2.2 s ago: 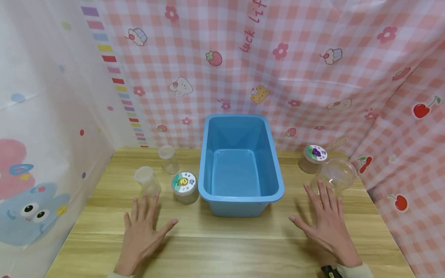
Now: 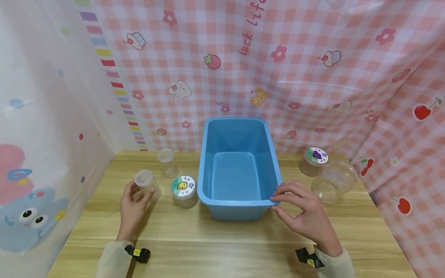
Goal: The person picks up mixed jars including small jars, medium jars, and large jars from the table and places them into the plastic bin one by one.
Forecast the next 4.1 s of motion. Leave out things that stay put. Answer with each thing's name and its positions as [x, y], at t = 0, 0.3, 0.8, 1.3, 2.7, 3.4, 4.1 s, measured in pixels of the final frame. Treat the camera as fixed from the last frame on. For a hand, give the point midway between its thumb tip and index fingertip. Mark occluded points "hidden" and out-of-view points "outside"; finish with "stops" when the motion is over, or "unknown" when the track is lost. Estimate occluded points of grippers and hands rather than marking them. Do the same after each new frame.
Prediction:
small clear jar with translucent lid: [148, 185] [148, 186] [142, 180] [144, 173] [174, 159] [192, 158] [214, 156]
left hand: [150, 181] [149, 181] [144, 175] [146, 169] [175, 157] [195, 155] [215, 155]

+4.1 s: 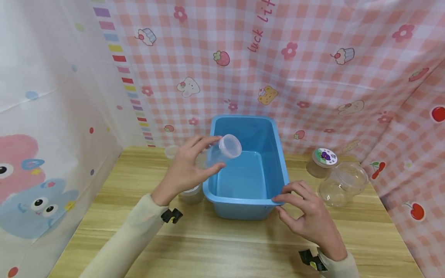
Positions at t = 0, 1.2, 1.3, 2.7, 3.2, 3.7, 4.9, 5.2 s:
small clear jar with translucent lid: [221, 152] [257, 182] stops
medium jar with yellow cartoon lid: [191, 193] [191, 193] [191, 193] [191, 193] [192, 187] [191, 187] [187, 177] [185, 171]
left hand: [222, 153] [217, 155] [215, 155] [191, 167] [191, 176] [191, 183] [188, 174] [186, 168]

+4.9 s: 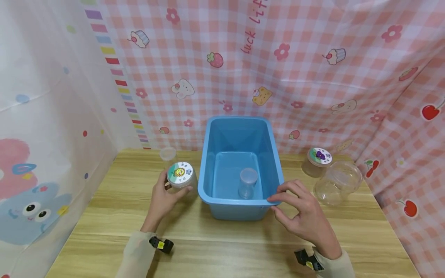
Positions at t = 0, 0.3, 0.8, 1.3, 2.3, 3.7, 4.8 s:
medium jar with yellow cartoon lid: [182, 178] [180, 173] [176, 162] [179, 149] [206, 144] [228, 190] [228, 190]
left hand: [184, 175] [181, 169] [178, 160] [182, 148] [209, 144] [193, 142] [172, 142]

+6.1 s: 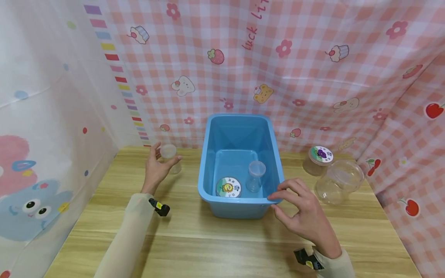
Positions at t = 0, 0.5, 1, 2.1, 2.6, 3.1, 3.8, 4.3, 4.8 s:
small clear jar with translucent lid: [171, 158] [171, 159] [172, 157] [181, 146] [182, 142] [189, 137] [202, 138] [211, 143] [250, 156]
left hand: [171, 148] [172, 153] [175, 151] [182, 140] [184, 137] [191, 134] [203, 135] [214, 139] [215, 142]

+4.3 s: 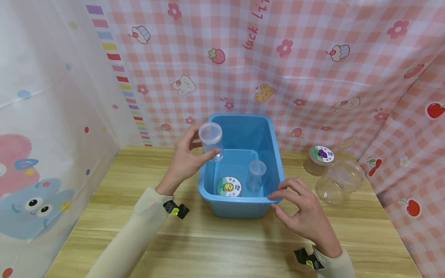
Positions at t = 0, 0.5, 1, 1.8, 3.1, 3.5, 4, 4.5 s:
small clear jar with translucent lid: [212, 142] [250, 156] stops
left hand: [214, 138] [216, 141] [212, 143] [214, 166] [216, 198] stops
right hand: [267, 200] [268, 199] [268, 199] [267, 199] [267, 198] [267, 199] [269, 190] [291, 177]

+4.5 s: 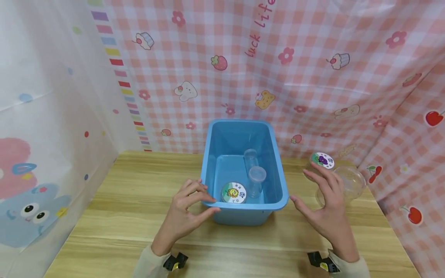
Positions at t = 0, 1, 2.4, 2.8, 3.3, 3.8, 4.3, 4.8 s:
large clear plastic jar: [343, 186] [343, 186] [341, 189] [340, 189] [336, 188] [330, 184] [326, 179] [323, 177]
right hand: [293, 183] [335, 176] [338, 183] [336, 183] [333, 182] [328, 178] [322, 176] [319, 173]

